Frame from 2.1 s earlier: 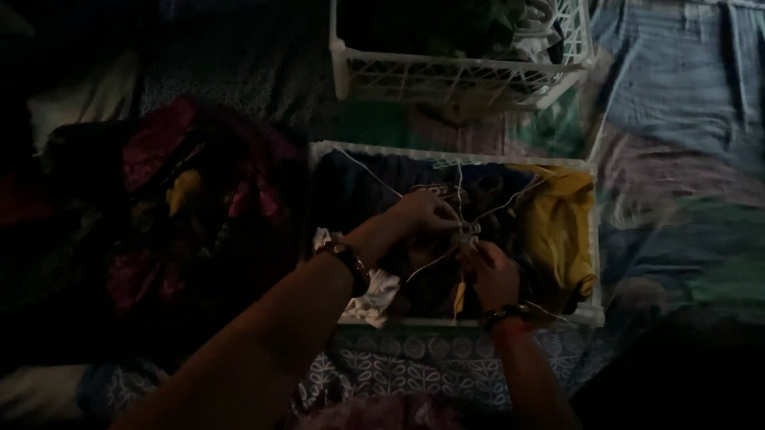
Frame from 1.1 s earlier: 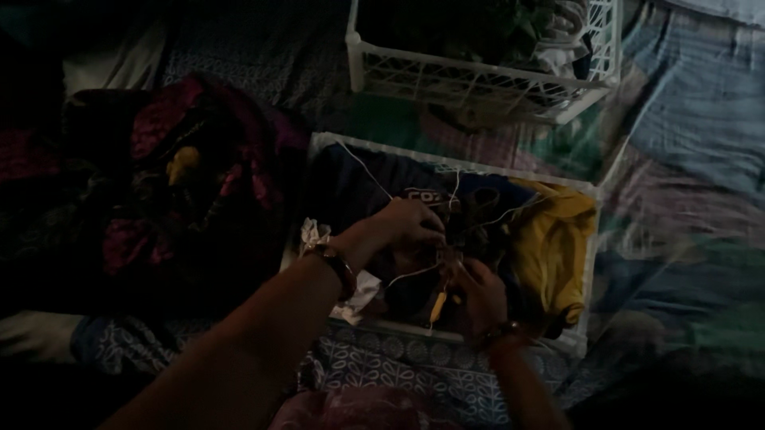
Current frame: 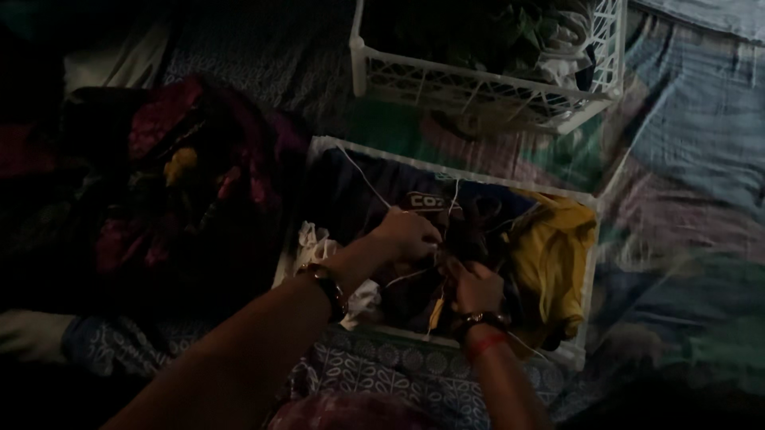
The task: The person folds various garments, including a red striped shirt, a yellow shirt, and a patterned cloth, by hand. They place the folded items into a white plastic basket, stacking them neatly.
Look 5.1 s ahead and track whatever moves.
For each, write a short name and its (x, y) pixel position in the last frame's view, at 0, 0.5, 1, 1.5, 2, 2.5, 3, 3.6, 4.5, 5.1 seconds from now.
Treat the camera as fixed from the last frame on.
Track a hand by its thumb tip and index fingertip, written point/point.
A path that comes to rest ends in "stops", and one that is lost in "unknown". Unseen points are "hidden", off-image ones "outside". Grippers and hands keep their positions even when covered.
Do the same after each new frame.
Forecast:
left hand: (435, 245)/(435, 240) (435, 235)/(434, 232) (429, 243)/(434, 239) (425, 246)/(429, 243) (435, 230)/(437, 223) (434, 247)/(433, 239) (428, 249)/(434, 242) (443, 244)/(420, 250) (450, 229)/(444, 230) (439, 237)/(429, 238)
right hand: (457, 262)/(450, 269) (448, 264)/(449, 277) (448, 257)/(457, 265) (446, 255)/(475, 250) (453, 260)/(466, 251) (462, 265)/(474, 267) (464, 262)/(483, 271) (465, 261)/(471, 263) (448, 262)/(443, 267) (453, 252)/(445, 251)

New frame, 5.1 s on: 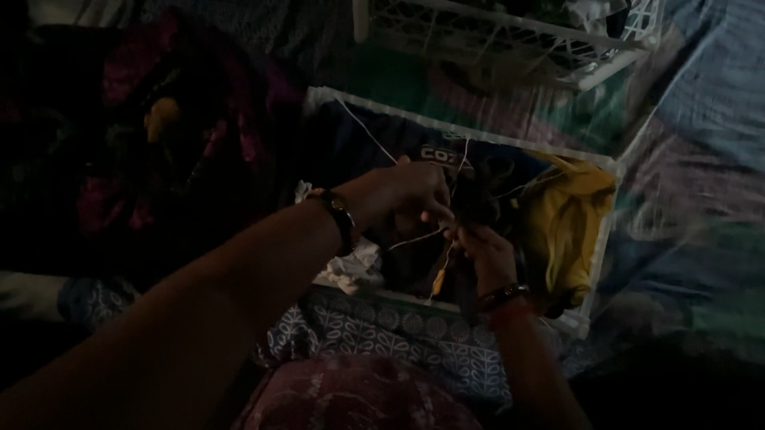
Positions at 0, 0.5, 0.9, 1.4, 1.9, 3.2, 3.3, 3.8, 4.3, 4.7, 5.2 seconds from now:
white plastic basket of clothes with string ties: (452, 213) (452, 213) (452, 213) (452, 213) (452, 213) (452, 213) (452, 213) (452, 213) (452, 213) (452, 213) (425, 199)
left hand: (449, 212)/(438, 213) (447, 218)/(440, 211) (440, 213)/(436, 207) (442, 213)/(442, 206) (439, 212)/(439, 206) (424, 162)/(431, 127) (410, 163)/(416, 124) (353, 183)/(355, 148) (343, 242)/(346, 215) (303, 188)/(295, 153) (313, 194)/(282, 165)
right hand: (465, 229)/(456, 227) (464, 232)/(454, 236) (467, 229)/(458, 233) (462, 231)/(471, 229) (467, 229)/(472, 220) (434, 170)/(448, 141) (441, 179)/(457, 144) (436, 217)/(452, 186) (425, 206)/(433, 181) (429, 188)/(441, 182) (449, 201)/(466, 200)

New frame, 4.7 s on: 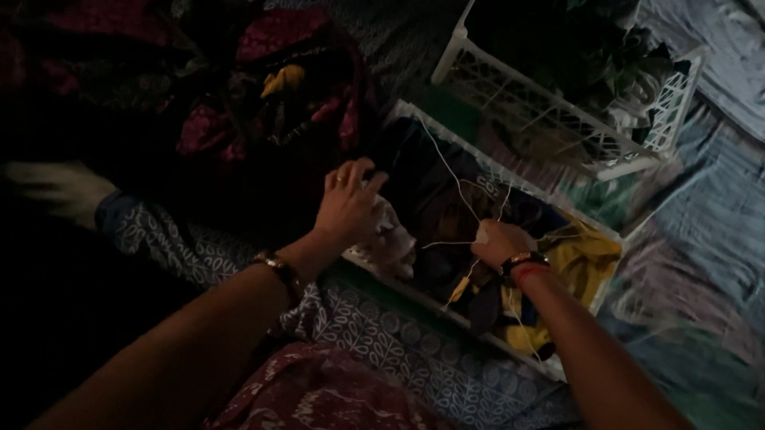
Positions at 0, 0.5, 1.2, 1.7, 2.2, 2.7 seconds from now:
white plastic basket of clothes with string ties: (476, 244) (476, 254) (555, 326) outside outside outside
left hand: (382, 211)/(389, 180) (381, 218)/(360, 185) (471, 240)/(456, 199) (561, 337)/(570, 288) (625, 413)/(642, 382) outside
right hand: (473, 246)/(484, 245) (488, 263)/(504, 266) (590, 362)/(617, 372) outside outside outside

